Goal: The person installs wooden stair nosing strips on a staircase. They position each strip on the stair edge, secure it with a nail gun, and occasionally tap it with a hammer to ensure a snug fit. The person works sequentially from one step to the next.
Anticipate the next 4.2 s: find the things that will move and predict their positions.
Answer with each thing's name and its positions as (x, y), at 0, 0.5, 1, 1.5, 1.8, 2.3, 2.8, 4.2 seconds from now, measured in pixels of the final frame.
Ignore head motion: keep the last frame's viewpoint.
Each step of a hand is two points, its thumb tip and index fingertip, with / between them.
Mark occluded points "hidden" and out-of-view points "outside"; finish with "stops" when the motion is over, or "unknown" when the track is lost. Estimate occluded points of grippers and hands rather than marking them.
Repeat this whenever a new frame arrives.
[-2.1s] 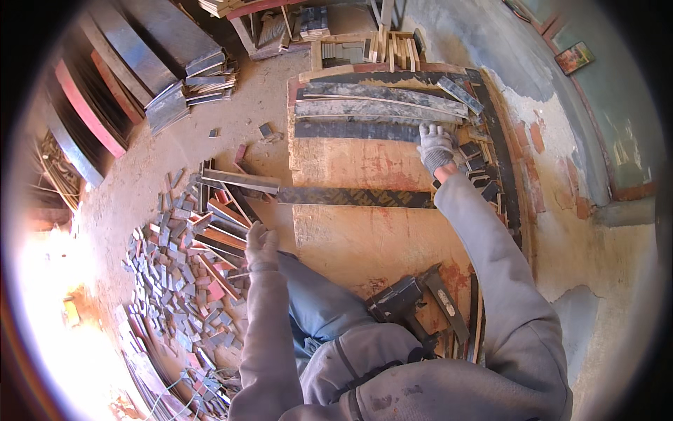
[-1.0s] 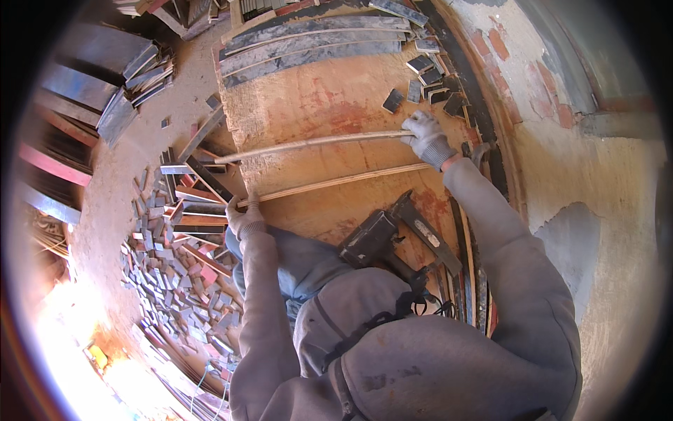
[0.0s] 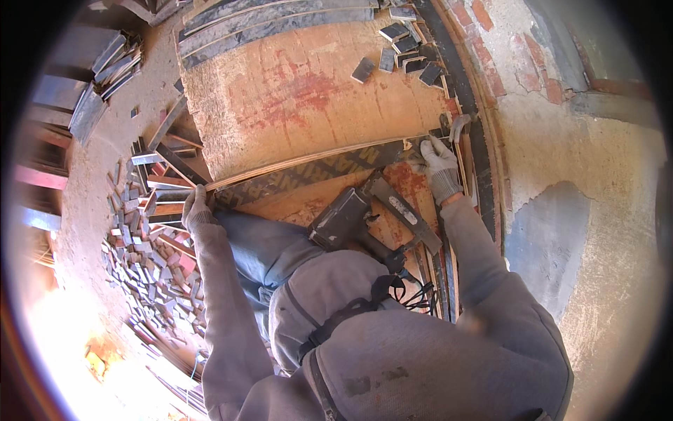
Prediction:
black plywood strip with yellow lettering: (321, 171) (313, 172) (313, 171) (313, 178) (310, 180) (311, 179) (311, 182) (319, 176)
left hand: (199, 187)/(199, 188) (202, 185)/(203, 189) (210, 192)/(205, 189) (206, 199)/(201, 195) (206, 200)/(200, 195) (206, 201)/(201, 197) (210, 201)/(202, 197) (314, 163)/(310, 157)
right hand: (425, 141)/(423, 135) (417, 144)/(417, 138) (412, 145)/(414, 139) (411, 148)/(413, 141) (411, 149)/(413, 143) (410, 144)/(413, 138) (412, 145)/(415, 139) (405, 168)/(419, 149)

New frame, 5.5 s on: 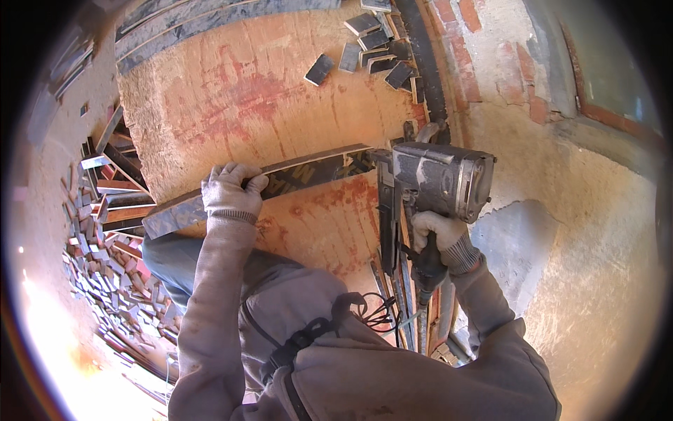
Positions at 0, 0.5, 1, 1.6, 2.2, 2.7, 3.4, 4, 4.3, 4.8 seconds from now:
black plywood strip with yellow lettering: (276, 184) (272, 184) (269, 185) (267, 183) (253, 183) (314, 165) (321, 158) (315, 159) (321, 156) (302, 164)
gray plywood strip: (268, 168) (266, 169) (262, 169) (259, 168) (248, 169) (308, 150) (314, 146) (310, 148) (315, 145) (295, 150)
pneumatic nail gun: (431, 187) (430, 190) (413, 188) (381, 192) (382, 198) (370, 203) (347, 209) (317, 222) (300, 229) (370, 196)
left hand: (261, 180)/(256, 176) (262, 179)/(256, 176) (264, 177)/(256, 174) (266, 176)/(256, 170) (148, 208)/(156, 209) (233, 203)/(230, 201) (233, 201)/(240, 200) (239, 199)/(249, 199) (243, 197)/(252, 198) (217, 202)/(220, 197)
right hand: (416, 218)/(424, 233) (416, 224)/(416, 235) (400, 226)/(396, 235) (371, 230)/(377, 244) (370, 236)/(377, 252) (365, 242)/(371, 259) (344, 245)/(349, 263) (319, 262)/(327, 272) (303, 263)/(315, 277) (367, 235)/(371, 253)

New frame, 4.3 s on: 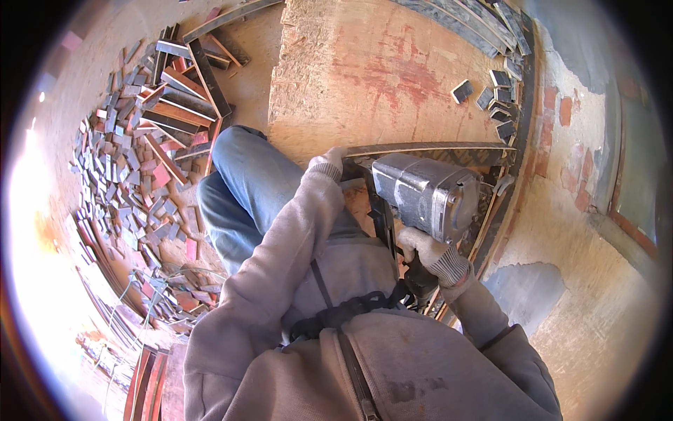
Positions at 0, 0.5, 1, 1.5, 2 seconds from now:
black plywood strip with yellow lettering: (433, 156) (405, 155) (410, 154) (407, 150) (197, 31)
gray plywood strip: (433, 145) (406, 140) (410, 140) (406, 132) (208, 27)
pneumatic nail gun: (421, 200) (478, 201) (481, 193) (463, 212) (403, 208)
left hand: (347, 153)/(352, 158) (314, 143)/(315, 142) (315, 138)/(316, 142) (307, 143)/(305, 133) (231, 130)/(243, 124)
right hand: (402, 231)/(404, 248) (458, 231)/(456, 246) (464, 215)/(458, 215) (435, 229)/(447, 216) (391, 234)/(415, 213)

